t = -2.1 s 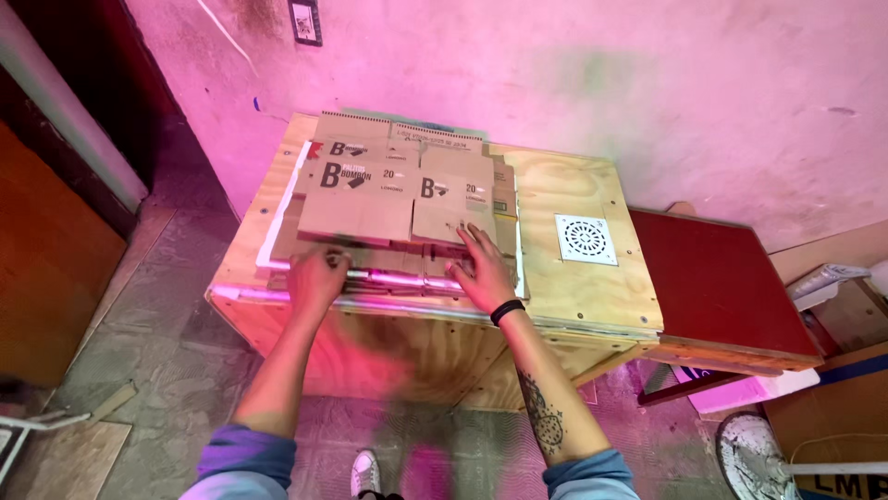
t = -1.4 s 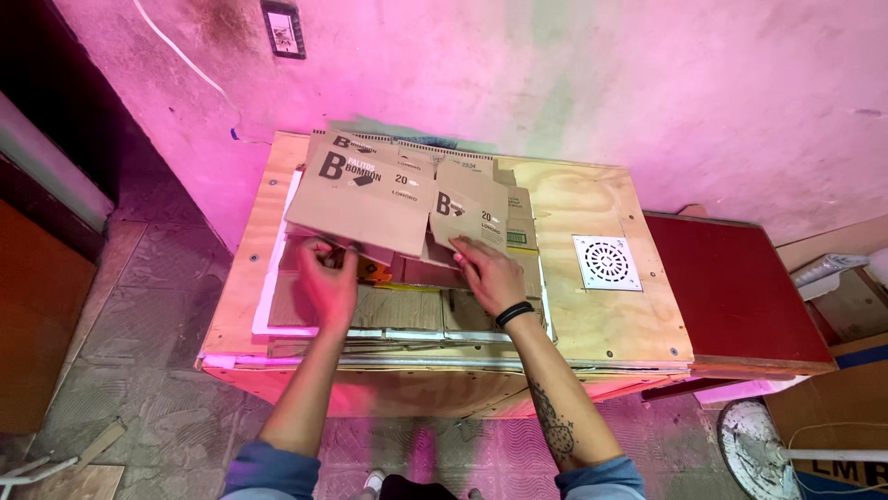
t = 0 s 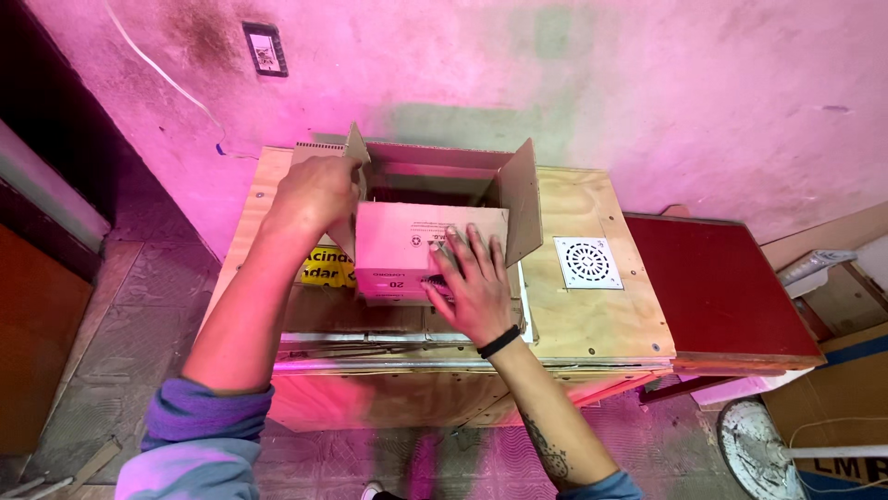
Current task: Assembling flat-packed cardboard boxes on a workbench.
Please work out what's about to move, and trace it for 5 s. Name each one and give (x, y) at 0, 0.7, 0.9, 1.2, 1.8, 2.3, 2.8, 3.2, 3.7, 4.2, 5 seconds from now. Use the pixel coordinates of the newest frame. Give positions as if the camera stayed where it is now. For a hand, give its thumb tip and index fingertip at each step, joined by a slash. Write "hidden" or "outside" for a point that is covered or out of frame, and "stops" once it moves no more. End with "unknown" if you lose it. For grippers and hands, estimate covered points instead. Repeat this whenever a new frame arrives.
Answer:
left hand: (350, 191)/(360, 179) (408, 135)/(402, 141) (395, 108)/(399, 138) (372, 112)/(392, 130) (406, 189)/(375, 160) (427, 207)/(395, 193) (478, 241)/(457, 233) (482, 248)/(463, 221) (488, 267)/(493, 235) (498, 280)/(501, 257) (397, 225)/(361, 187)
right hand: (419, 281)/(429, 245) (432, 285)/(437, 254) (434, 283)/(438, 252) (435, 284)/(439, 253) (467, 276)/(468, 270) (511, 249)/(527, 232) (500, 255)/(496, 236) (501, 257)/(501, 239) (513, 251)/(509, 231) (514, 254)/(490, 233) (487, 238)/(508, 215)

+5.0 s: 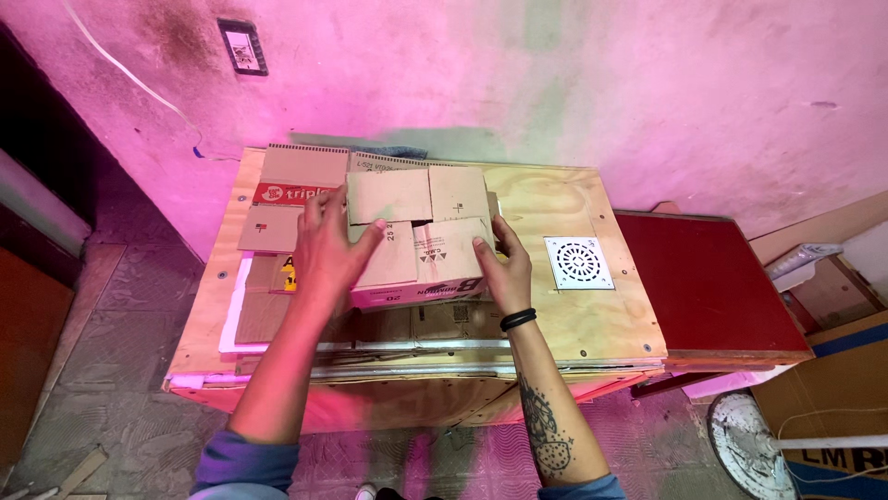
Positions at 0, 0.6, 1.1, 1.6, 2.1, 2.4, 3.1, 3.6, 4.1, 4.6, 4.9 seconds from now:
Bombón Lomoro cardboard box: (419, 231) (428, 198) (411, 242) (415, 249) (422, 249) (423, 254) (415, 255) (413, 260) (404, 265) (411, 270) (412, 268)
left hand: (381, 229)/(344, 190) (320, 253)/(329, 220) (334, 283)/(345, 262) (351, 210)/(356, 192) (355, 212)/(367, 179) (354, 197)/(372, 179) (383, 231)/(351, 195) (383, 253)/(370, 231) (449, 290)/(444, 259) (454, 301)/(455, 283) (455, 308)/(457, 292)
right hand: (475, 240)/(497, 216) (511, 251)/(510, 216) (482, 276)/(474, 262) (474, 291)/(478, 261) (470, 270)/(517, 242) (467, 279)/(504, 255) (469, 275)/(484, 264) (478, 281)/(492, 265) (465, 293)/(469, 268) stops

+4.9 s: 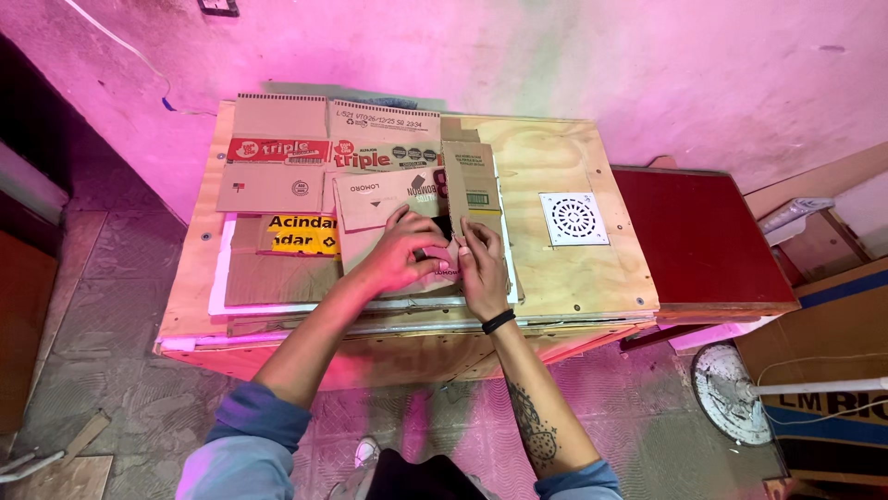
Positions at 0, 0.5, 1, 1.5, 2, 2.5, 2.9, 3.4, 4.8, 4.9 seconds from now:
Bombón Lomoro cardboard box: (402, 226) (388, 220) (397, 222) (399, 222) (398, 222) (395, 221) (393, 221) (392, 223) (444, 228) (483, 234)
left hand: (447, 266)/(449, 250) (450, 268)/(448, 254) (444, 246)/(445, 217) (442, 235)/(429, 221) (431, 249)/(422, 235) (420, 243)/(404, 219) (417, 247)/(399, 230) (427, 250)/(407, 237) (386, 280)/(368, 246) (421, 283)/(405, 249)
right hand: (465, 249)/(462, 218) (457, 257)/(453, 230) (451, 244)/(461, 245) (452, 233)/(460, 242) (459, 240)/(461, 248) (459, 234)/(459, 239) (455, 232)/(456, 239) (453, 233)/(454, 240) (496, 274)/(513, 245) (528, 285)/(547, 256)

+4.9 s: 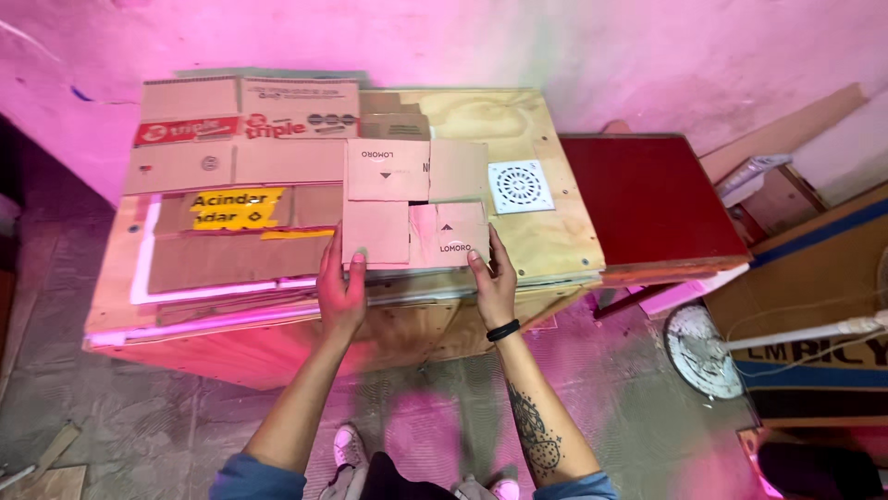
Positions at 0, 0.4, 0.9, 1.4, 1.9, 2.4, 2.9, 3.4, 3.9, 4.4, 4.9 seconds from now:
Bombón Lomoro cardboard box: (416, 203) (634, 237) (694, 238) (638, 206) (616, 172) (587, 140) (574, 133) (586, 136) stops
left hand: (358, 257)/(341, 224) (564, 271)/(549, 238) (629, 278)/(612, 250) (589, 253)/(571, 234) (568, 215)/(552, 203) (547, 186)/(530, 176) (537, 175)/(518, 170) (561, 179)/(538, 170) (610, 212)/(596, 188) (527, 258)/(508, 234) (415, 316)/(388, 295)
right hand: (472, 253)/(491, 224) (656, 287)/(678, 266) (702, 286)/(719, 269) (654, 246)/(663, 231) (632, 209)/(639, 198) (599, 179)/(606, 167) (588, 173)/(593, 162) (600, 179)/(605, 167) (615, 209)/(617, 194) (584, 258)/(584, 233) (507, 301)/(499, 272)

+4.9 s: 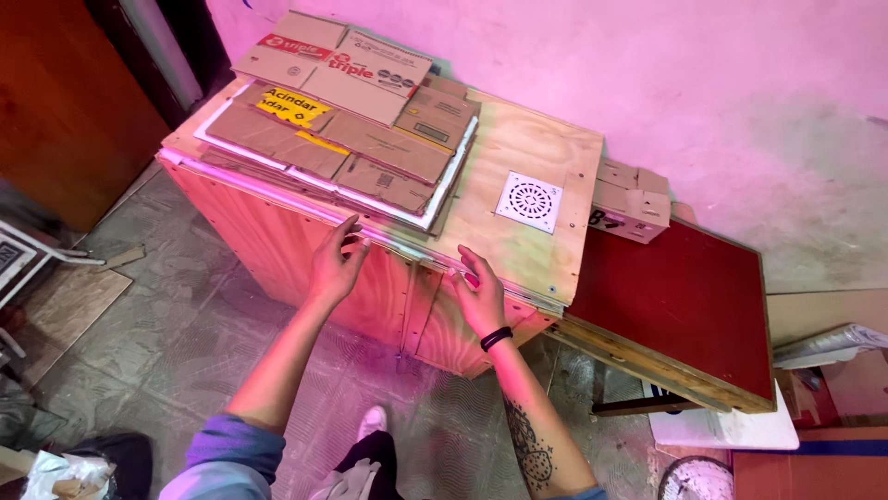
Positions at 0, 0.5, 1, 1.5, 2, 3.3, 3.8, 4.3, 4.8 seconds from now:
cardboard box with red 'triple' logo: (333, 64) (333, 64) (333, 64) (334, 52) (331, 39) (302, 65) (313, 55) (309, 49) (338, 70)
left hand: (368, 242)/(357, 215) (296, 143)/(287, 121) (271, 95)/(249, 71) (285, 91)/(259, 65) (284, 67)/(239, 21) outside (407, 31)/(432, 31) outside (312, 24)/(329, 1)
right hand: (452, 272)/(459, 246) (375, 178)/(384, 155) (373, 144)/(382, 126) (377, 132)/(395, 120) (391, 126)/(399, 113) (345, 146)/(410, 101) (326, 94)/(363, 82) (372, 86)/(404, 87) (389, 95)/(403, 100)

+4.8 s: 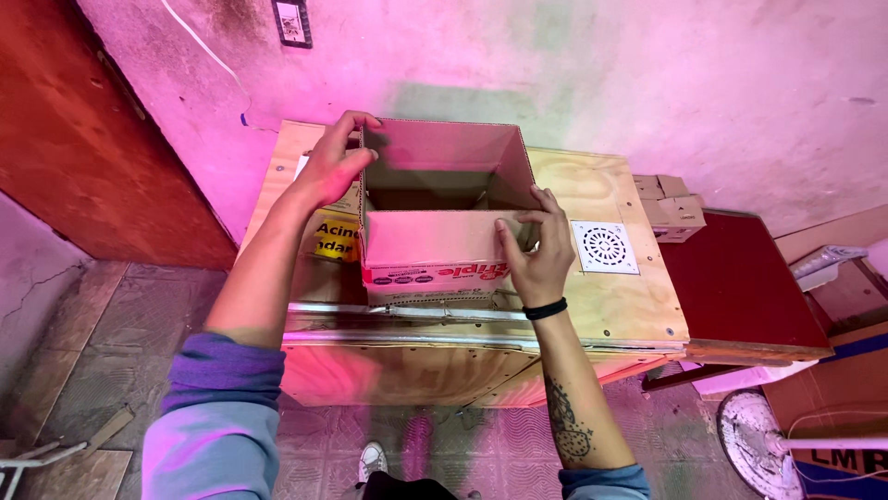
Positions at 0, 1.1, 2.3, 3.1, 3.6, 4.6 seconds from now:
cardboard box with red 'triple' logo: (444, 211) (442, 209) (446, 213) (439, 217) (433, 218) (412, 217)
left hand: (376, 158)/(380, 124) (400, 157)/(386, 125) (415, 180)/(389, 139) (481, 231)/(467, 222) (492, 244)/(473, 219) (494, 257)/(491, 235)
right hand: (500, 220)/(523, 224) (437, 271)/(449, 241) (519, 244)/(540, 219) (510, 252)/(521, 228) (498, 257)/(510, 233) (506, 247)/(490, 236)

